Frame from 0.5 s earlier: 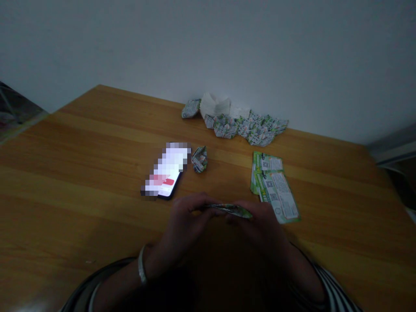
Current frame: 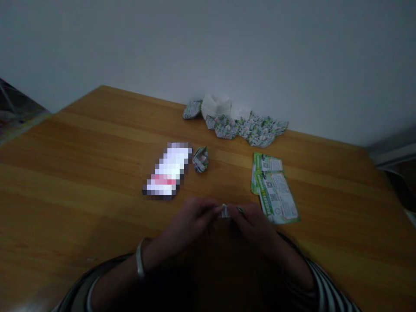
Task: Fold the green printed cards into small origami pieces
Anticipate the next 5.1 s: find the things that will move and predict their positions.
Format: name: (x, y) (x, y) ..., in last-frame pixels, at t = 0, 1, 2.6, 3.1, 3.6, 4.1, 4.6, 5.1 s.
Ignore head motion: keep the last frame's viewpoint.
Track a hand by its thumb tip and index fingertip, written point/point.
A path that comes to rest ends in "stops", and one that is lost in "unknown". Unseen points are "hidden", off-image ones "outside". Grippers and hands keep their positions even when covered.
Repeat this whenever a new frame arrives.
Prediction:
folded green printed origami piece: (225, 211) (225, 210) (209, 157) (208, 160) (210, 162) (210, 163) (206, 163) (242, 124)
small cluster of folded origami pieces: (200, 159) (200, 159) (200, 157) (200, 159) (202, 159) (201, 158) (201, 156) (237, 125)
left hand: (224, 209)/(219, 224) (212, 202)/(219, 193) (201, 173)/(207, 161) (202, 173)/(206, 162) (199, 172)/(207, 161) (199, 172)/(207, 158) (202, 173)/(201, 152) (212, 173)/(207, 153)
right hand: (227, 205)/(232, 228) (231, 205)/(230, 210) (212, 157)/(213, 162) (209, 162)/(214, 164) (208, 167)/(215, 168) (210, 167)/(216, 169) (207, 165)/(210, 168) (248, 129)/(247, 135)

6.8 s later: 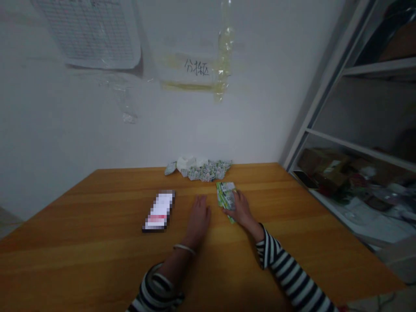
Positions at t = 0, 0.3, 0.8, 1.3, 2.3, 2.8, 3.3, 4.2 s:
stack of green printed cards: (229, 202) (229, 201) (230, 196) (233, 200) (222, 196) (230, 198) stops
single green printed card: hidden hidden hidden hidden hidden hidden (236, 203) (210, 194)
left hand: (208, 207)/(207, 197) (223, 208)/(224, 195) (225, 206)/(224, 195) (228, 212)/(228, 198) (228, 202)/(232, 200) (231, 197)/(230, 203) (233, 200)/(230, 209) (206, 194)/(206, 196)
right hand: (225, 210)/(232, 192) (228, 209)/(233, 192) (229, 206)/(236, 191) (237, 201)/(242, 193) (227, 204)/(228, 196) (233, 205)/(229, 203) (243, 201)/(239, 198) (232, 211)/(241, 191)

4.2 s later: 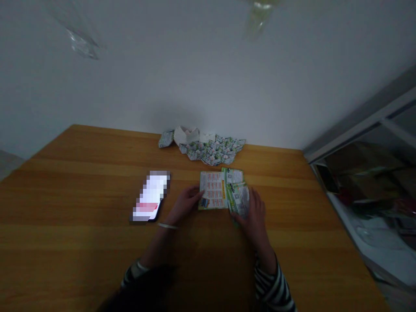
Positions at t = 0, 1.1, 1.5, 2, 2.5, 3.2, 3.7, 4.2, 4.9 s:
single green printed card: (213, 190) (211, 193) (212, 194) (209, 197) (212, 212) (211, 204) (209, 197) (212, 194) (210, 193)
left hand: (207, 191)/(207, 190) (201, 194)/(206, 188) (203, 194)/(209, 190) (202, 194)/(209, 195) (208, 201)/(208, 205) (209, 199)/(212, 202) (206, 197)/(209, 199) (206, 202)/(210, 196) (206, 195)/(201, 190)
right hand: (234, 211)/(251, 190) (217, 196)/(224, 207) (219, 196)/(225, 207) (221, 195)/(227, 193) (215, 201)/(218, 213) (218, 196)/(216, 208) (223, 197)/(217, 188) (222, 204)/(215, 199) (215, 196)/(219, 206)

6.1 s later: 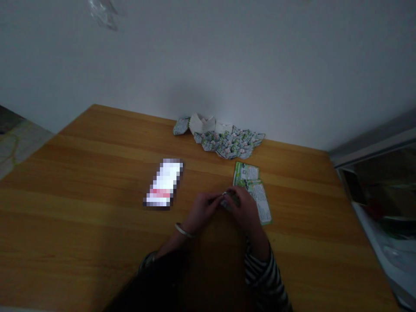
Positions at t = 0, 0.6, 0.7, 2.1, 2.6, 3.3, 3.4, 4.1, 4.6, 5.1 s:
single green printed card: (226, 199) (229, 201) (229, 202) (227, 200) (217, 186) (215, 205) (215, 208) (211, 210) (212, 212) (212, 214)
left hand: (224, 197)/(229, 198) (225, 197)/(221, 199) (225, 197)/(221, 198) (230, 199)/(231, 201) (211, 186)/(213, 193) (217, 193)/(213, 200) (218, 195)/(214, 203) (217, 197)/(212, 206) (218, 199)/(216, 206) (219, 202)/(216, 209)
right hand: (227, 195)/(228, 191) (234, 192)/(230, 200) (234, 192)/(230, 201) (238, 193)/(232, 201) (231, 190)/(228, 193) (222, 208)/(219, 198) (222, 210)/(219, 200) (217, 215)/(213, 206) (218, 214)/(215, 208) (218, 218)/(214, 210)

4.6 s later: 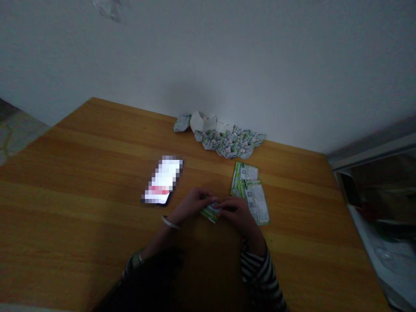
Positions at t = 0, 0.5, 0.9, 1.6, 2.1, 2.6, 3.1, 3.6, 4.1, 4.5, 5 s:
single green printed card: (211, 211) (211, 213) (210, 211) (215, 207) (213, 207) (215, 205) (216, 205) stops
left hand: (218, 199)/(215, 205) (218, 201)/(215, 208) (218, 199)/(214, 206) (218, 201)/(221, 199) (218, 197)/(220, 202) (222, 202)/(216, 202) (220, 199)/(215, 203) (219, 197)/(214, 202) (220, 196)/(214, 200) (217, 194)/(218, 199) (217, 194)/(218, 196)
right hand: (216, 214)/(214, 207) (216, 218)/(213, 209) (216, 212)/(213, 209) (222, 202)/(219, 198) (222, 202)/(218, 204) (222, 201)/(221, 202) (224, 199)/(222, 202) (220, 199)/(222, 209) (221, 198)/(223, 209) stops

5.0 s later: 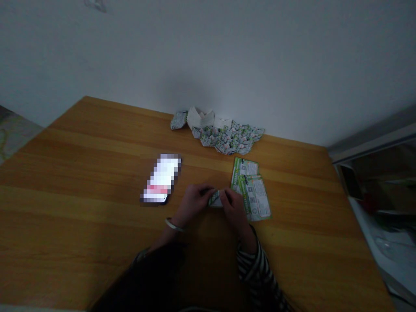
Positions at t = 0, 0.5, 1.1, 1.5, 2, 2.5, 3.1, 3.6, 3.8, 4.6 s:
single green printed card: (216, 198) (218, 196) (218, 192) (220, 193) (224, 184) (225, 185) (227, 186) (227, 191) (225, 187) (231, 186)
left hand: (216, 191)/(218, 193) (214, 188)/(216, 192) (213, 182)/(213, 188) (217, 189)/(220, 185) (214, 186)/(215, 187) (215, 185)/(216, 183) (219, 188)/(221, 184) (226, 192)/(229, 188) (222, 189)/(226, 187) (226, 196)/(233, 196)
right hand: (221, 192)/(223, 202) (216, 196)/(215, 202) (211, 197)/(213, 198) (219, 195)/(217, 192) (223, 191)/(222, 192) (225, 188)/(227, 197) (225, 187)/(230, 196) (225, 190)/(232, 176) (222, 190)/(227, 176) (227, 188)/(227, 178)

